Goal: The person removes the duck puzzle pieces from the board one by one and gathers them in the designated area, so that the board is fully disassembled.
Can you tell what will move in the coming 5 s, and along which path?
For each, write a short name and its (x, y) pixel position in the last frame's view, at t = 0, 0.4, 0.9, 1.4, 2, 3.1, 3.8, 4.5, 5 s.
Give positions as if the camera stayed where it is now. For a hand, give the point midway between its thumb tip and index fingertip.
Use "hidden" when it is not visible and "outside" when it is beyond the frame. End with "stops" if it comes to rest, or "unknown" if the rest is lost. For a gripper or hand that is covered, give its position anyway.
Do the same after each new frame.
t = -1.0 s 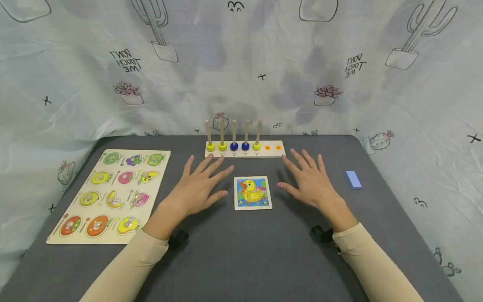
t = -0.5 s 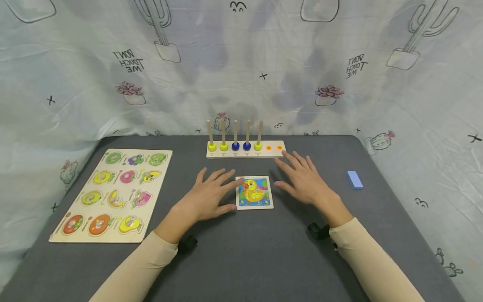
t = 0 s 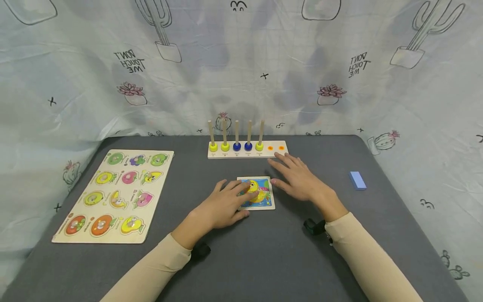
left hand: (253, 205) (264, 208) (262, 207) (258, 203) stops
right hand: (269, 171) (268, 173) (264, 172) (256, 170) (246, 175) (247, 181) (247, 182) (242, 178) (240, 178)

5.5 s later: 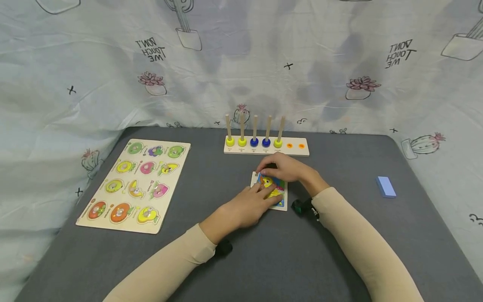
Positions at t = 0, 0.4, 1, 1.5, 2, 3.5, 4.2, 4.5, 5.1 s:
blue puzzle piece with orange duck beak: (260, 178) (261, 176) (274, 170) (286, 170) (302, 173) (306, 182) stops
right hand: (257, 174) (258, 172) (269, 165) (282, 164) (298, 167) (301, 178) (303, 180) (303, 177) (289, 173)

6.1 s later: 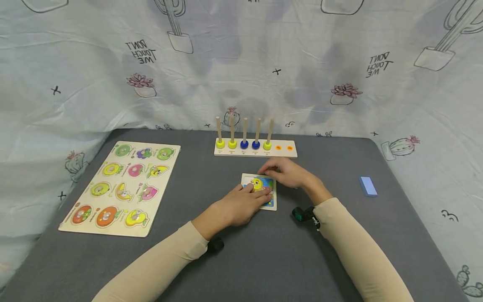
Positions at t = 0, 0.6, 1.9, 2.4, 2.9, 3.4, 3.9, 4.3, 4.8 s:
yellow duck head puzzle piece: (258, 182) (257, 181) (260, 177) (265, 170) (270, 171) (282, 173) (293, 176) (301, 175) (308, 177)
right hand: (260, 173) (252, 178) (256, 174) (261, 166) (266, 166) (279, 169) (290, 171) (298, 172) (306, 173)

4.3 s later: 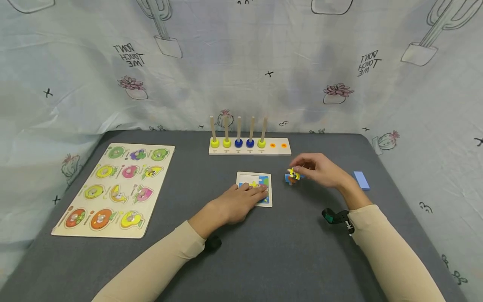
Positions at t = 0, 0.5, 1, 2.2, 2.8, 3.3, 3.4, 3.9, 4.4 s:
yellow duck head puzzle piece: (294, 174) (302, 175) (304, 178) (304, 180) (304, 182) (304, 182) (304, 182) hidden hidden
right hand: (291, 170) (299, 171) (302, 175) (302, 177) (296, 171) (279, 170) (275, 170) (262, 172) (257, 173)

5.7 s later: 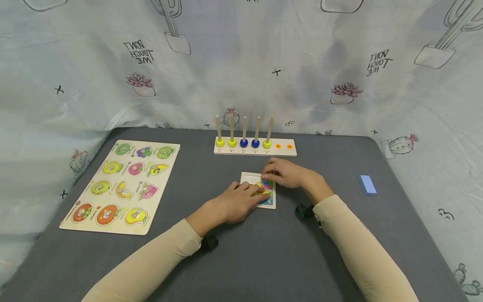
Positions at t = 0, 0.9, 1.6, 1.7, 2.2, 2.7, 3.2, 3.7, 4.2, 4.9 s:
blue puzzle piece with pink tab: (268, 183) (267, 183) (270, 181) (271, 181) (281, 178) (291, 177) (299, 178) (313, 179) (321, 183) (328, 187)
right hand: (260, 179) (261, 183) (263, 183) (265, 181) (273, 176) (285, 172) (295, 173) (309, 175) (319, 178) (324, 183)

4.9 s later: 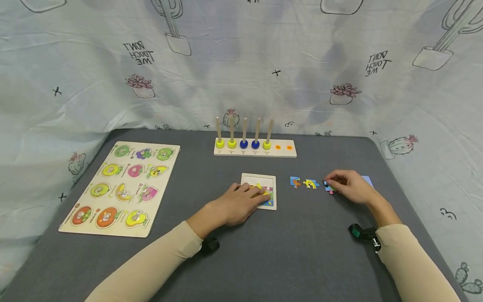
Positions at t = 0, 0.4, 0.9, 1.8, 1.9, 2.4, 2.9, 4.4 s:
left hand: (263, 203) (263, 204) (262, 204) (265, 216) stops
right hand: (325, 183) (326, 184) (325, 184) (294, 173) (289, 173) (264, 172) (253, 174) (245, 182)

